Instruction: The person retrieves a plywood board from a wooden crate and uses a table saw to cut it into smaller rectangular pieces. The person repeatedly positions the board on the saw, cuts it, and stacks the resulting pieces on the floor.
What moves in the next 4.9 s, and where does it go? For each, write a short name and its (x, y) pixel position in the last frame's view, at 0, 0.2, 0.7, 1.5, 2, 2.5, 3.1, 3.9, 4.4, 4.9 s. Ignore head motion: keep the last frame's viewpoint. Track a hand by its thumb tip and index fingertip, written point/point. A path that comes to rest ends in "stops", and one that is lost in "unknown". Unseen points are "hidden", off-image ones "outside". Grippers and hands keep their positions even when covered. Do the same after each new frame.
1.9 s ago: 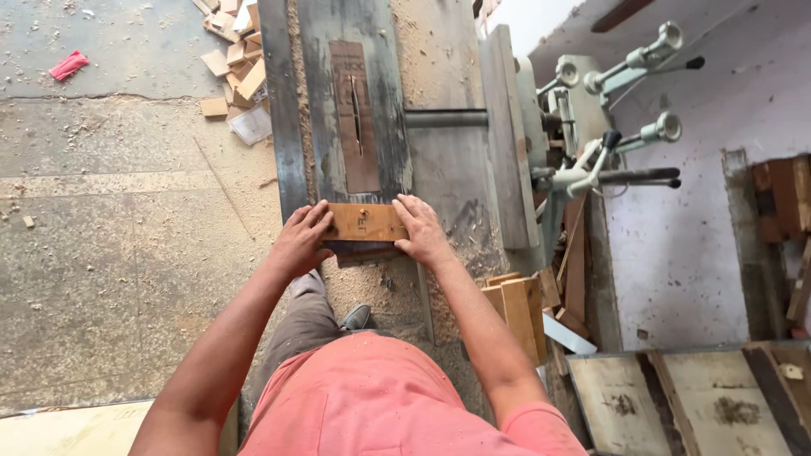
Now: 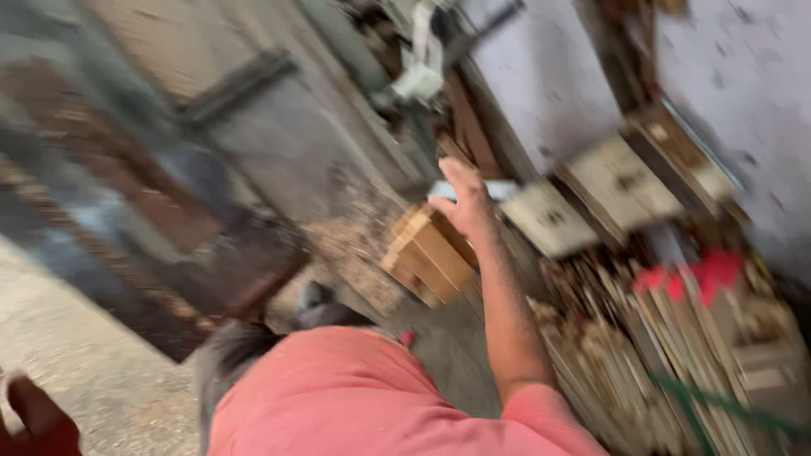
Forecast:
narrow plain plywood strip: (442, 252) (442, 252) (437, 246) (201, 241) (138, 177) hidden hidden hidden hidden hidden
wide plain plywood piece: hidden (458, 239) (458, 239) hidden hidden hidden (424, 243) (233, 264) (206, 230) (140, 175)
left hand: (92, 368)/(77, 355) (179, 361)/(174, 352) (276, 349)/(273, 333) (187, 271)/(157, 245) (128, 213)/(90, 183) outside (298, 305)/(305, 283) (214, 260)/(186, 250) (200, 275)/(162, 244) (140, 231)/(93, 193)
right hand: (425, 201)/(439, 161) (450, 280)/(470, 234) (444, 271)/(457, 240) (253, 228)/(231, 200) (207, 170)/(176, 139) outside (416, 268)/(445, 222) (276, 252)/(256, 212) (265, 224)/(237, 196) (213, 176)/(181, 146)

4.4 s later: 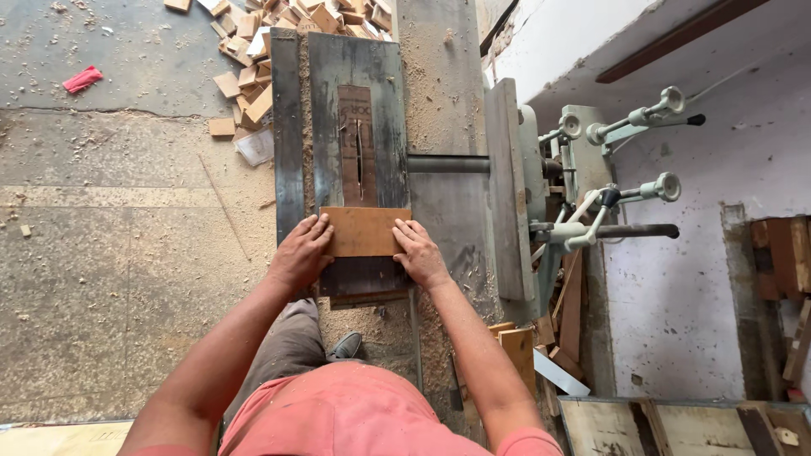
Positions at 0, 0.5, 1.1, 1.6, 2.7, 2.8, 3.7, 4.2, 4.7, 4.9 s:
wide plain plywood piece: (365, 232) (358, 179) (356, 16) hidden hidden hidden hidden hidden hidden hidden
plain brown plywood piece: (520, 358) (520, 358) (520, 358) (520, 358) (376, 285) (362, 265) (357, 184) (355, 7) hidden hidden
left hand: (332, 258)/(331, 222) (325, 206)/(324, 169) (312, 21)/outside (298, 288)/(304, 275) (336, 310)/(343, 275) (328, 303)/(334, 258) (325, 203)/(324, 157) (328, 32)/outside (404, 281)/(417, 264) (412, 342)/(425, 324)
right hand: (394, 257)/(394, 226) (388, 205)/(388, 176) (416, 24)/outside (532, 334)/(548, 322) (405, 318)/(417, 270) (389, 293)/(395, 245) (386, 205)/(387, 163) (398, 51)/outside (452, 288)/(472, 262) (500, 389)/(527, 372)

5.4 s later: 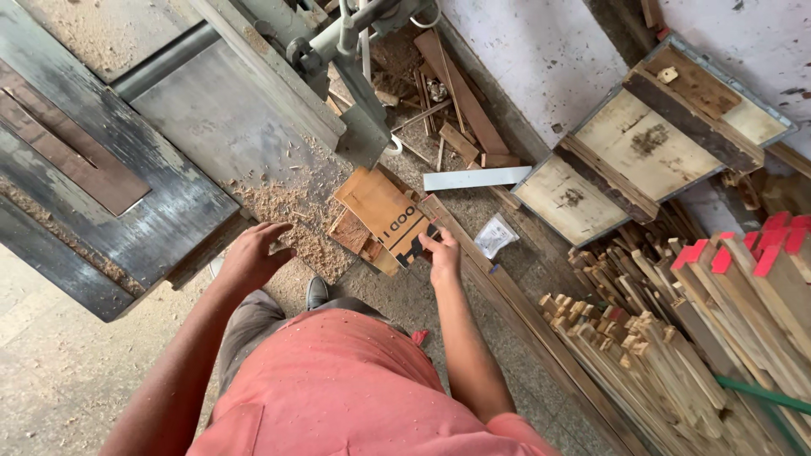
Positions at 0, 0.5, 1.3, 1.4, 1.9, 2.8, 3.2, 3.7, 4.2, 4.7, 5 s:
plywood piece printed OOD: (387, 214) (285, 239) (126, 199) (114, 189) (31, 124) hidden hidden hidden hidden hidden hidden
plywood piece printed PLYW: hidden (380, 197) (380, 197) (380, 197) (380, 197) (380, 197) (380, 207) (314, 222) (172, 220) (146, 186) (117, 159)
left hand: (297, 252)/(291, 222) (252, 247)/(230, 221) (130, 243)/(111, 222) (118, 232)/(101, 212) (38, 176)/(17, 150) (85, 372)/(58, 364) (206, 397)/(198, 377) (211, 330)/(198, 309) (174, 273)/(138, 245) (128, 228)/(104, 207) (96, 204)/(72, 180)
right hand: (419, 229)/(424, 222) (331, 220)/(331, 194) (209, 201)/(173, 167) (200, 189)/(165, 157) (136, 132)/(95, 99) (401, 183)/(415, 159) (409, 219)/(414, 215) (350, 205)/(348, 191) (204, 199)/(182, 169) (202, 183)/(172, 159) (173, 155)/(144, 133)

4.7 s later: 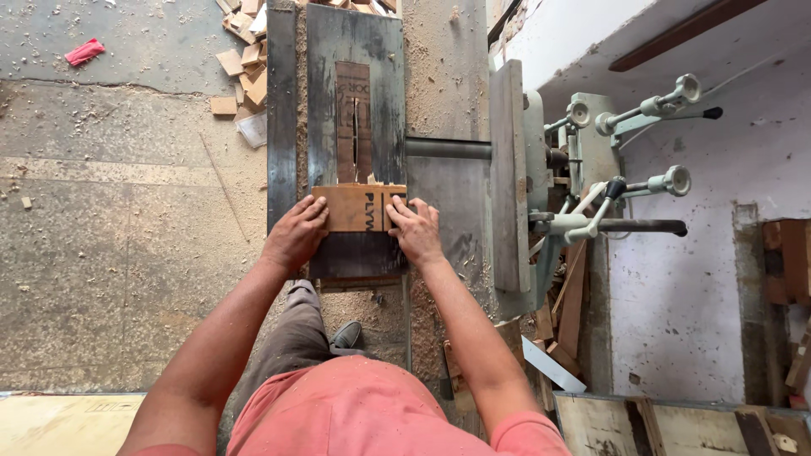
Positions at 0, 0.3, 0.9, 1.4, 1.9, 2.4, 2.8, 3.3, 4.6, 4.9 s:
plywood piece printed PLYW: (359, 208) (359, 174) (351, 72) hidden hidden hidden hidden hidden hidden hidden
rough chipped plywood piece: (497, 350) hidden hidden hidden (478, 359) (479, 350) (365, 255) (358, 233) (354, 95) outside
left hand: (327, 227)/(329, 203) (324, 196)/(327, 172) (323, 91)/(324, 65) (211, 41)/(199, 12) (232, 335)/(226, 313) (287, 330)/(287, 310) (342, 314)/(327, 269) (328, 274)/(324, 225) (323, 134)/(320, 83) outside
right hand: (390, 233)/(389, 205) (391, 201)/(388, 176) (391, 110)/(384, 83) (476, 115)/(485, 84) (499, 370)/(518, 374) (507, 345)/(518, 340) (398, 261)/(416, 248) (385, 254)/(384, 225) (385, 123)/(381, 96) (408, 3)/outside

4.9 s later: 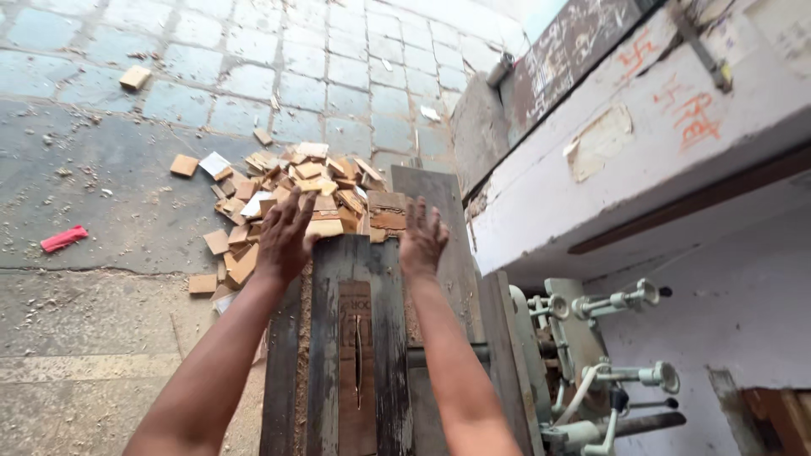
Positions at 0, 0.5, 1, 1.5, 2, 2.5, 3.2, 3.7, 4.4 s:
left hand: (316, 236)/(311, 192) outside outside unknown
right hand: (406, 234)/(410, 196) (306, 330)/(308, 303) outside outside outside outside outside outside outside

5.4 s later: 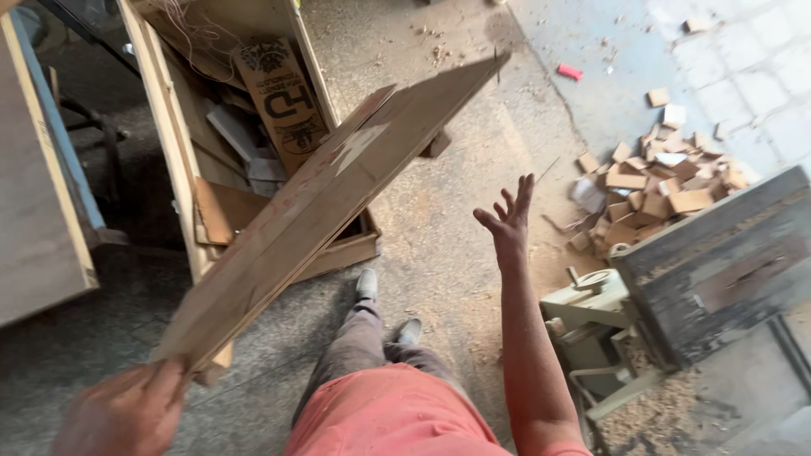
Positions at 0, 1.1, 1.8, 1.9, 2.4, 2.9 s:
large plywood panel with red lettering: (323, 209) (307, 288) (334, 301) (337, 302) (327, 325) (491, 400)
left hand: (180, 396)/(178, 368) (295, 452)/(292, 412) (219, 384)/(247, 374) (229, 394)/(249, 377) (220, 374)/(214, 349) (349, 303)/(358, 278)
right hand: (473, 211)/(523, 172) (504, 193)/(499, 184) (497, 224)/(496, 214) (497, 229)/(496, 219) (539, 310)/(546, 291) outside

